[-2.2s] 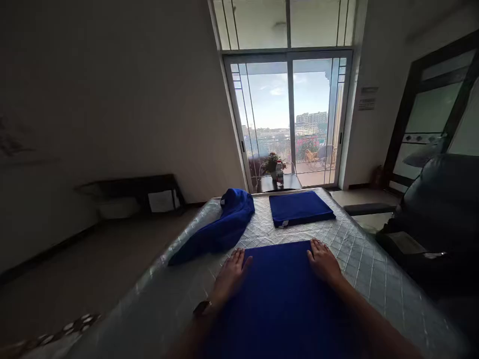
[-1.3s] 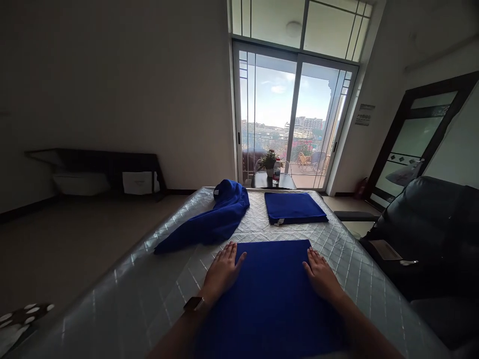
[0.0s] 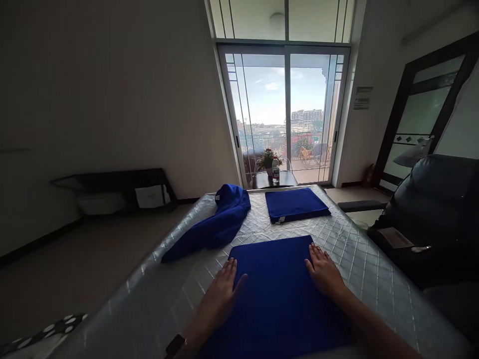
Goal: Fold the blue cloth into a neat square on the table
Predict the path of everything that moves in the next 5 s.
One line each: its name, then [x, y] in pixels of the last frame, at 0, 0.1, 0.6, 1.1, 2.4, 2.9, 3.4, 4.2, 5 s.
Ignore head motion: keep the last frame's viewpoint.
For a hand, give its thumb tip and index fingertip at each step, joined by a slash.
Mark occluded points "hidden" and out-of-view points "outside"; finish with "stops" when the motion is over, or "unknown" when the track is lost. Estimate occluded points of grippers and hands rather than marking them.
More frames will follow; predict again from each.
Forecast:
left hand: [245, 276]/[235, 261] [245, 277]/[236, 261] [245, 278]/[236, 261] [300, 288]/[293, 262] [248, 289]/[236, 269] [245, 289]/[235, 270] [316, 304]/[306, 273] [242, 312]/[235, 286] [319, 331]/[312, 286]
right hand: [306, 260]/[310, 246] [305, 260]/[310, 246] [309, 273]/[312, 257] [311, 274]/[312, 256] [312, 275]/[312, 256] [315, 291]/[316, 269] [316, 293]/[316, 271] [315, 292]/[317, 271] [323, 327]/[322, 297]

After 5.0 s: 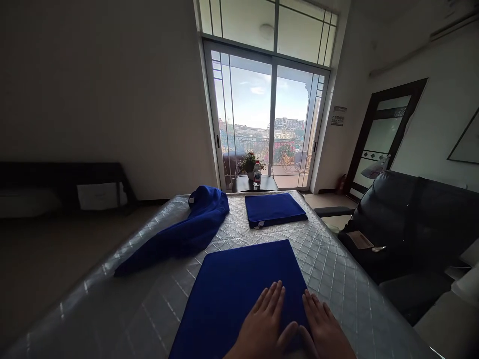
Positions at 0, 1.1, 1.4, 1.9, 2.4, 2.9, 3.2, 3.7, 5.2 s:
right hand: [297, 326]/[297, 297] [302, 330]/[300, 300] [297, 317]/[298, 295] [283, 275]/[289, 259] [287, 277]/[286, 262] [287, 275]/[289, 260] [287, 275]/[289, 260] [286, 266]/[288, 253] [283, 253]/[285, 242]

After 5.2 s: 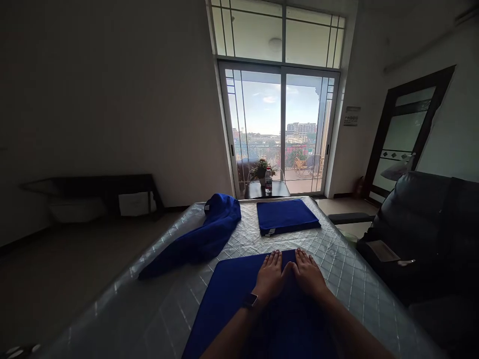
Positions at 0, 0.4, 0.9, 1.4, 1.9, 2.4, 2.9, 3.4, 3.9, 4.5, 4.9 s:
left hand: [291, 264]/[283, 253] [240, 270]/[234, 257] [239, 269]/[229, 257] [239, 269]/[229, 258] [237, 270]/[230, 257] [302, 272]/[296, 257] [240, 275]/[233, 261] [235, 275]/[224, 262] [235, 275]/[223, 261] [293, 287]/[285, 267] [273, 287]/[263, 268]
right hand: [294, 264]/[296, 251] [293, 264]/[296, 250] [293, 264]/[296, 251] [292, 265]/[296, 251] [293, 270]/[297, 256] [295, 272]/[295, 257] [293, 270]/[297, 256] [294, 270]/[297, 256] [296, 274]/[298, 260] [296, 279]/[298, 263] [296, 278]/[298, 263]

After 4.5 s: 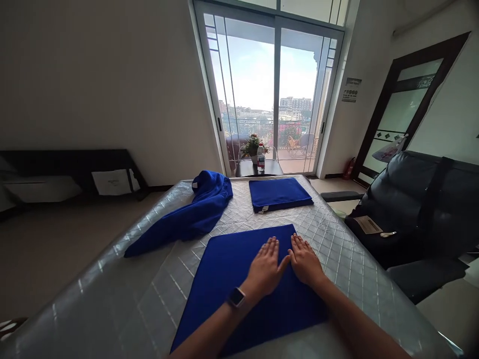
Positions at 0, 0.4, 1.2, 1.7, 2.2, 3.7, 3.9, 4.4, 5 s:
left hand: [287, 259]/[279, 242] [267, 259]/[257, 243] [234, 264]/[222, 247] [236, 263]/[226, 248] [300, 266]/[296, 247] unknown
right hand: [290, 252]/[291, 238] [290, 251]/[292, 237] [289, 255]/[292, 240] [291, 260]/[294, 244] [293, 262]/[291, 246] [295, 276]/[297, 257] stops

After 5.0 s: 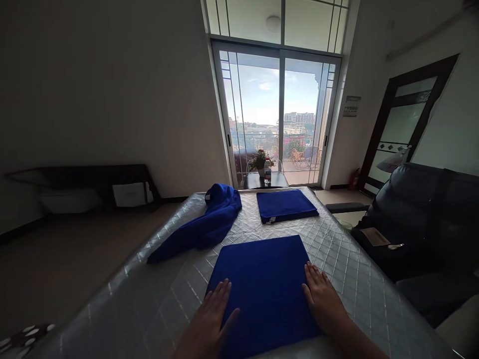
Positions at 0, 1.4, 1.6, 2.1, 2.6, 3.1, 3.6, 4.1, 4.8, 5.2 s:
left hand: [235, 313]/[231, 285] [232, 335]/[231, 302] [233, 337]/[231, 303] [232, 335]/[230, 302] [298, 276]/[291, 257] [240, 269]/[231, 255] [235, 270]/[225, 256] [234, 270]/[226, 256] [298, 250]/[291, 242] [254, 253]/[248, 243]
right hand: [304, 285]/[303, 267] [309, 313]/[307, 288] [309, 313]/[308, 290] [294, 268]/[297, 253] [298, 268]/[299, 253] [297, 267]/[299, 253] [294, 256]/[297, 245] [292, 248]/[295, 236] stops

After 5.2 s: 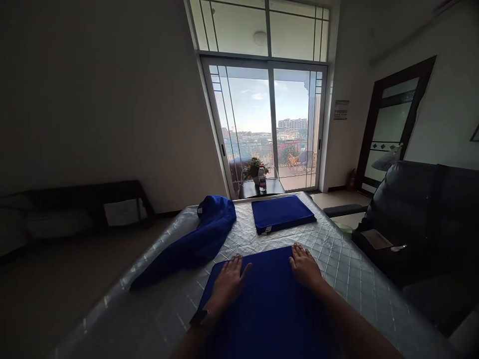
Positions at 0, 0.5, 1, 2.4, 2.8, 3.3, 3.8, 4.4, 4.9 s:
left hand: [249, 268]/[243, 257] [234, 269]/[224, 260] [237, 263]/[224, 257] [236, 265]/[229, 255] [280, 276]/[272, 261] [235, 285]/[226, 269] [235, 286]/[225, 269] [238, 282]/[231, 268] [293, 287]/[284, 268]
right hand: [290, 258]/[293, 246] [290, 258]/[292, 246] [290, 262]/[293, 249] [290, 262]/[293, 248] [291, 262]/[293, 248] [290, 262]/[293, 248] [291, 265]/[294, 251] [292, 271]/[296, 256] [294, 273]/[296, 257]

